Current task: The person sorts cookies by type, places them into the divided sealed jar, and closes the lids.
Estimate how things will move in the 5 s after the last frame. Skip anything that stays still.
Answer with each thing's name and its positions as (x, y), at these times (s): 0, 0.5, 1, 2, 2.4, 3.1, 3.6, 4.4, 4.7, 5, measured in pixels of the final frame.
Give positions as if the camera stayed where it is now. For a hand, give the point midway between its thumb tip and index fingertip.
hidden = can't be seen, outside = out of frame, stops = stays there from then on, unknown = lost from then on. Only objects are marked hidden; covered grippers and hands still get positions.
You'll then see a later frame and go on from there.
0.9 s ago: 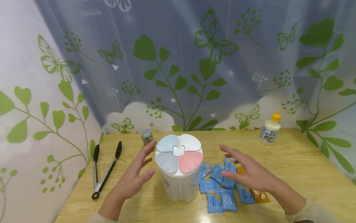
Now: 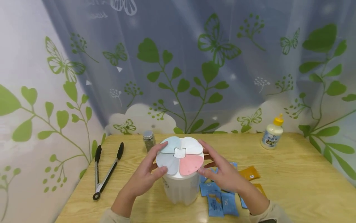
orange cookie packet: (249, 174) (249, 174) (249, 174) (249, 174) (249, 174) (249, 174) (249, 174) (248, 170) (249, 168) (250, 167)
right hand: (199, 152) (198, 158) (193, 157) (194, 157) (206, 157) (232, 159) (244, 161) (248, 166) stops

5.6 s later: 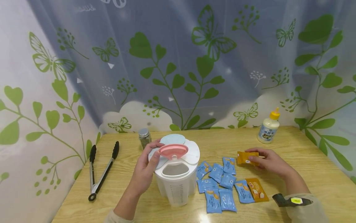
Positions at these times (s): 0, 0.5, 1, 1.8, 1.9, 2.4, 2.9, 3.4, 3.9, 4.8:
orange cookie packet: (248, 158) (243, 149) (232, 150) (200, 155) (195, 156) (178, 156) (173, 160) hidden hidden hidden
right hand: (244, 152) (242, 145) (234, 147) (213, 149) (209, 150) (195, 153) (192, 155) (189, 156) (204, 153) (231, 162)

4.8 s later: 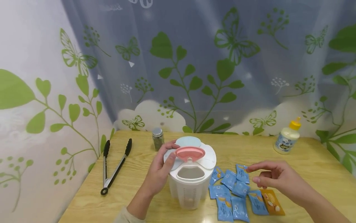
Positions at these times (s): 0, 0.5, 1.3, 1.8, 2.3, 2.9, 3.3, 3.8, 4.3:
orange cookie packet: (273, 202) (273, 202) (273, 202) (273, 202) (272, 198) (272, 192) (266, 188) (256, 184) (246, 177)
right hand: (248, 170) (260, 177) (267, 188) (266, 191) (265, 188) (265, 180) (260, 177) (251, 172) (242, 166)

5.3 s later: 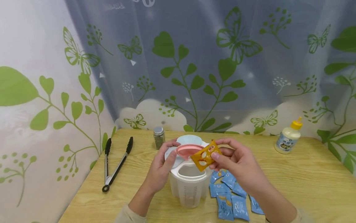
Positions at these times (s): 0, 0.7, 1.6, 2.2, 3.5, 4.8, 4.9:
left hand: (178, 146) (178, 146) (182, 150) (183, 155) (176, 150) (176, 146) (176, 146)
right hand: (212, 149) (205, 155) (202, 152) (201, 155) (203, 158) (203, 154) (203, 153)

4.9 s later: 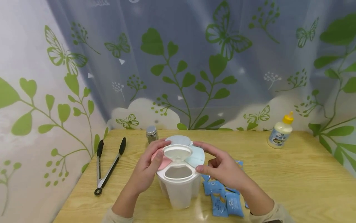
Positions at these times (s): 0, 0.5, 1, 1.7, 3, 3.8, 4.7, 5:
blue cookie packet: (239, 165) (239, 165) (239, 165) (239, 165) (239, 168) (237, 163) (229, 165) (225, 164)
right hand: (195, 152) (209, 150) (224, 150) (232, 155) (236, 161) (236, 154) (227, 154) (225, 152)

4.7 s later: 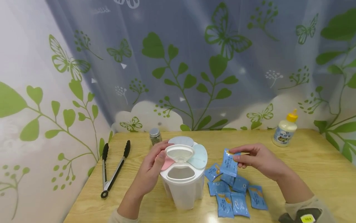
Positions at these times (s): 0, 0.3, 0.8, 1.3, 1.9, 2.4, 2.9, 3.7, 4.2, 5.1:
blue cookie packet: (230, 163) (226, 160) (202, 156) (187, 162) hidden hidden hidden hidden hidden hidden
right hand: (230, 153) (228, 152) (207, 147) (193, 155) (199, 158) (211, 156) (217, 156) (215, 157) (212, 163) (213, 163)

